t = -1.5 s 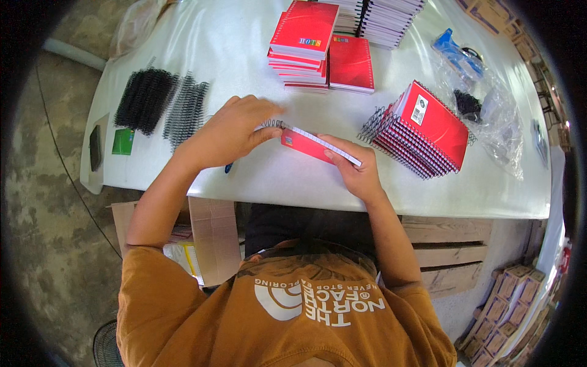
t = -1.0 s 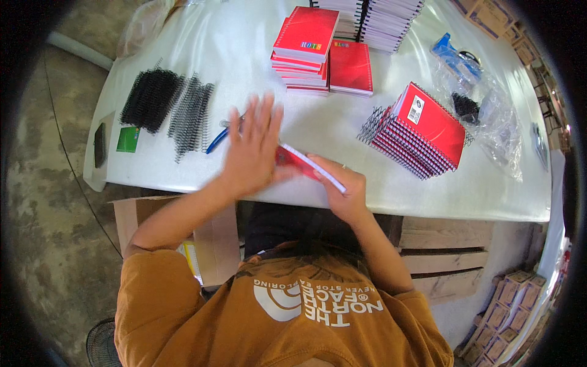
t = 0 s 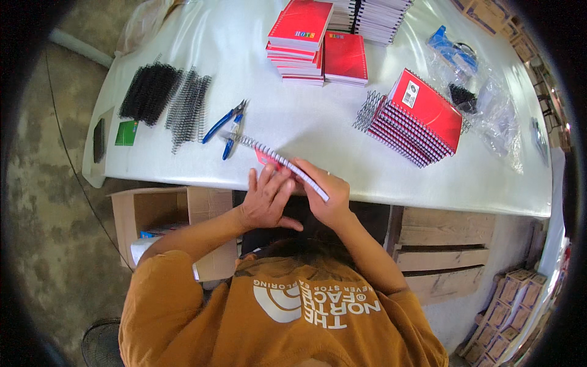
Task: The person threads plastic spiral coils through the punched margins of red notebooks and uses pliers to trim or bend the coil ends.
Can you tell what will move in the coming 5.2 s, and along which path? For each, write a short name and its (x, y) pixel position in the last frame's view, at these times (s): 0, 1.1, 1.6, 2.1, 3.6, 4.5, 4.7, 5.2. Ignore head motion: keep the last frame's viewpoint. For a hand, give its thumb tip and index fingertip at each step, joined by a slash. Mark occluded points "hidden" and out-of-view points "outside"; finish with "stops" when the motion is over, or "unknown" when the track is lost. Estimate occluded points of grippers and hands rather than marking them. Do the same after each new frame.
red notebook: (292, 171) (286, 173) (262, 148) (295, 160) (291, 165) (334, 206) (409, 232) (437, 241)
black spiral coil: (257, 146) (278, 168) (262, 136) (298, 144) (293, 136) (321, 198) (418, 224) hidden
left hand: (297, 228)/(290, 181) (302, 223)/(296, 161) (311, 221)/(297, 158) (293, 150)/(297, 137) (303, 165)/(304, 147) (329, 217)/(342, 191) (315, 201)/(328, 163) (303, 191)/(311, 171)
right hand: (303, 181)/(297, 160) (291, 177)/(278, 153) (287, 173)/(283, 149) (291, 159)/(295, 146) (292, 177)/(292, 161) (323, 210)/(318, 193) (422, 246)/(420, 240) (399, 196)/(399, 197)

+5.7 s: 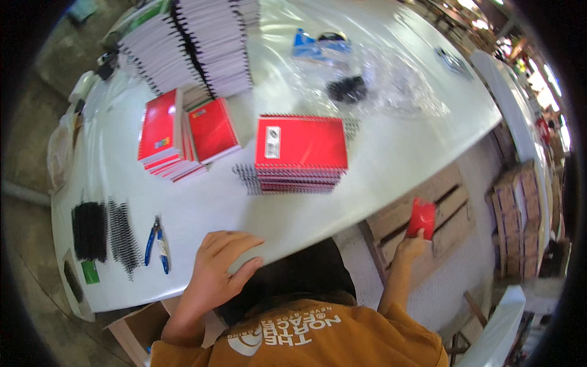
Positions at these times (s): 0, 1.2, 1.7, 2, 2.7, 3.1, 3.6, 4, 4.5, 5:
red notebook: (422, 219) (297, 137) (300, 128) stops
red notebook: (160, 124) (160, 124) (157, 139) (162, 130) (215, 202) (216, 200) (228, 224) (230, 230) (230, 244) (222, 269)
black spiral coil: hidden hidden hidden hidden (124, 218) (128, 218) (173, 243) (166, 241) (190, 246) (187, 262)
left hand: (259, 263)/(256, 240) (268, 147)/(257, 146) (157, 172)/(152, 160) (148, 166)/(144, 155) (132, 221)/(125, 224) (130, 222)/(126, 223) (176, 242)/(181, 246) (178, 237)/(177, 236) (195, 257)/(191, 229) (220, 268)/(169, 244)
right hand: (422, 228)/(424, 223) (328, 152)/(338, 154) (251, 216)/(241, 208) (227, 196)/(200, 212) (223, 203)/(212, 191) (225, 204)/(213, 191) (240, 228)/(227, 214) (243, 234)/(229, 224) (239, 246)/(223, 236) (234, 266)/(213, 258)

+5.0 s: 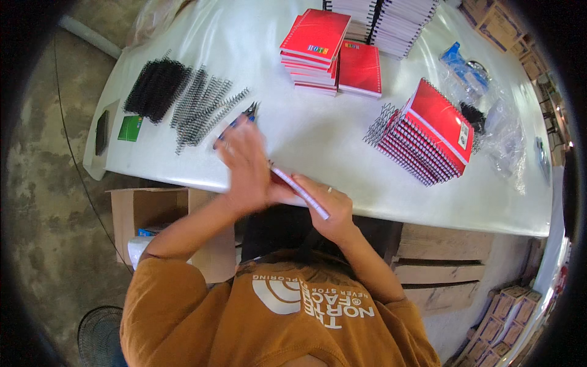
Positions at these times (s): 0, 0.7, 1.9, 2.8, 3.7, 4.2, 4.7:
red notebook: (298, 192) (302, 185) (319, 177) (463, 146) (446, 131) stops
red notebook: (316, 34) (316, 34) (316, 34) (316, 34) (336, 27) (320, 161) (324, 147)
black spiral coil: (268, 164) (282, 170) (274, 149) (460, 138) (456, 113) stops
left hand: (290, 191)/(256, 137) (303, 228)/(293, 174) (321, 192)/(338, 177) (422, 124)/(433, 94) (360, 64)/(353, 30) (245, 140)/(257, 109) (208, 71)/(211, 76)
right hand: (310, 197)/(300, 176) (312, 196)/(310, 163) (306, 183)/(336, 137) (473, 181)/(492, 166) (455, 207)/(482, 209) (339, 166)/(327, 146) (333, 155)/(327, 136)

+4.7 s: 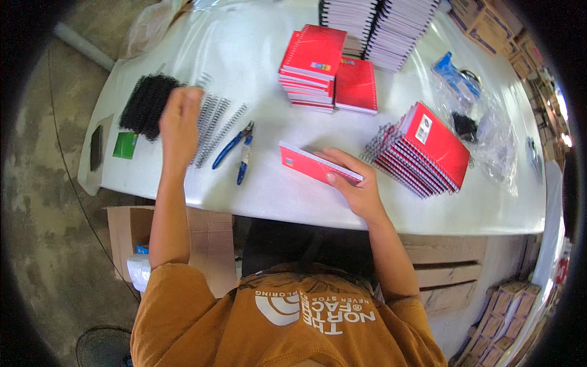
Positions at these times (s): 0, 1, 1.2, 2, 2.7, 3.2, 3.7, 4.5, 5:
red notebook: (317, 165) (321, 167) (318, 179) (300, 220) (283, 210) (295, 191) (313, 186) (320, 191) (471, 150)
black spiral coil: (195, 92) (276, 142) (275, 152) (248, 192) (269, 206) (280, 178) (312, 179) (326, 178) (496, 131)
left hand: (199, 94)/(202, 97) (278, 155)/(283, 141) (285, 159)/(291, 139) (287, 237)/(274, 189) (302, 259)/(290, 212) (311, 260)/(320, 215) (315, 187)/(321, 174) (325, 187)/(326, 175) (463, 194)/(464, 153)
right hand: (328, 174)/(321, 155) (331, 177)/(325, 159) (326, 188)/(321, 168) (309, 223)/(299, 207) (299, 222)/(292, 208) (303, 207)/(299, 182) (309, 187)/(312, 174) (310, 189)/(310, 177) (496, 195)/(513, 186)

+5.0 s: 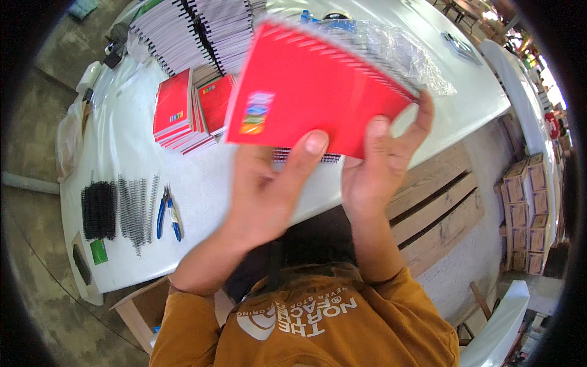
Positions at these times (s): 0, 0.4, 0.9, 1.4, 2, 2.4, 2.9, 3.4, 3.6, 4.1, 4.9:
red notebook: (172, 102) (172, 102) (172, 102) (225, 206) (251, 184) (251, 183) (248, 190) (247, 211) (243, 215) (236, 242) (237, 234)
black spiral coil: (344, 53) (332, 80) (311, 77) stops
black spiral coil: hidden hidden hidden hidden (159, 185) (198, 196) (181, 194) (180, 210) (185, 196) (207, 240) (209, 229)
left hand: (326, 148)/(306, 107) (325, 132)/(305, 98) (248, 106)/(236, 96) (176, 224)/(177, 204) (162, 192)/(157, 185) (198, 197)/(203, 199) (199, 191)/(193, 183) (211, 211)/(202, 177) (255, 260)/(226, 213) (218, 238)/(171, 209) (267, 253)/(235, 225)
right hand: (382, 117)/(416, 90) (368, 121)/(373, 100) (355, 125)/(366, 107) (242, 174)/(215, 193) (261, 192)/(260, 161) (257, 191)/(246, 177) (256, 195)/(244, 183) (256, 213)/(236, 204) (257, 221)/(237, 208) (246, 238)/(223, 232) (243, 237)/(226, 225)

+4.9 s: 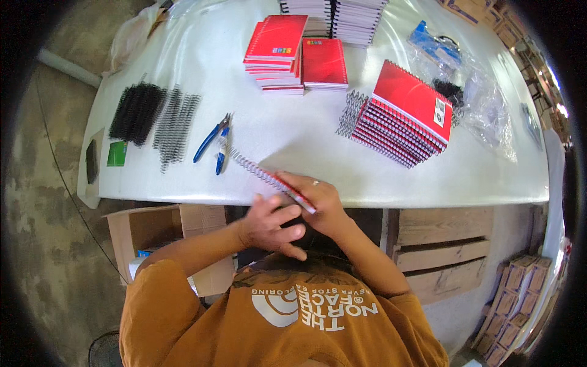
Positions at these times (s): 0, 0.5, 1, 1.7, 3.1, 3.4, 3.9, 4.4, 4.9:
red notebook: (286, 191) (252, 164) (307, 167) (424, 136) (415, 98) stops
red notebook: (277, 37) (277, 37) (277, 37) (277, 37) (311, 151) (313, 150) (316, 147) (308, 154) (298, 164)
black spiral coil: (261, 173) (249, 154) (301, 160) (414, 128) (422, 79) stops
black spiral coil: hidden hidden hidden hidden (191, 113) (192, 105) (265, 132) (242, 133) (253, 141)
left hand: (304, 223)/(292, 181) (319, 206)/(315, 163) (302, 172)/(308, 152) (374, 127)/(381, 96) (195, 121)/(184, 118) (195, 116)/(194, 106) (264, 127)/(256, 136) (263, 138)/(261, 128) (260, 152)/(255, 137)
right hand: (291, 196)/(282, 177) (287, 206)/(283, 191) (296, 172)/(292, 155) (437, 162)/(437, 136) (323, 157)/(316, 138) (321, 157)/(314, 139) (325, 156)/(322, 141) (317, 161)/(306, 141) (307, 172)/(298, 152)

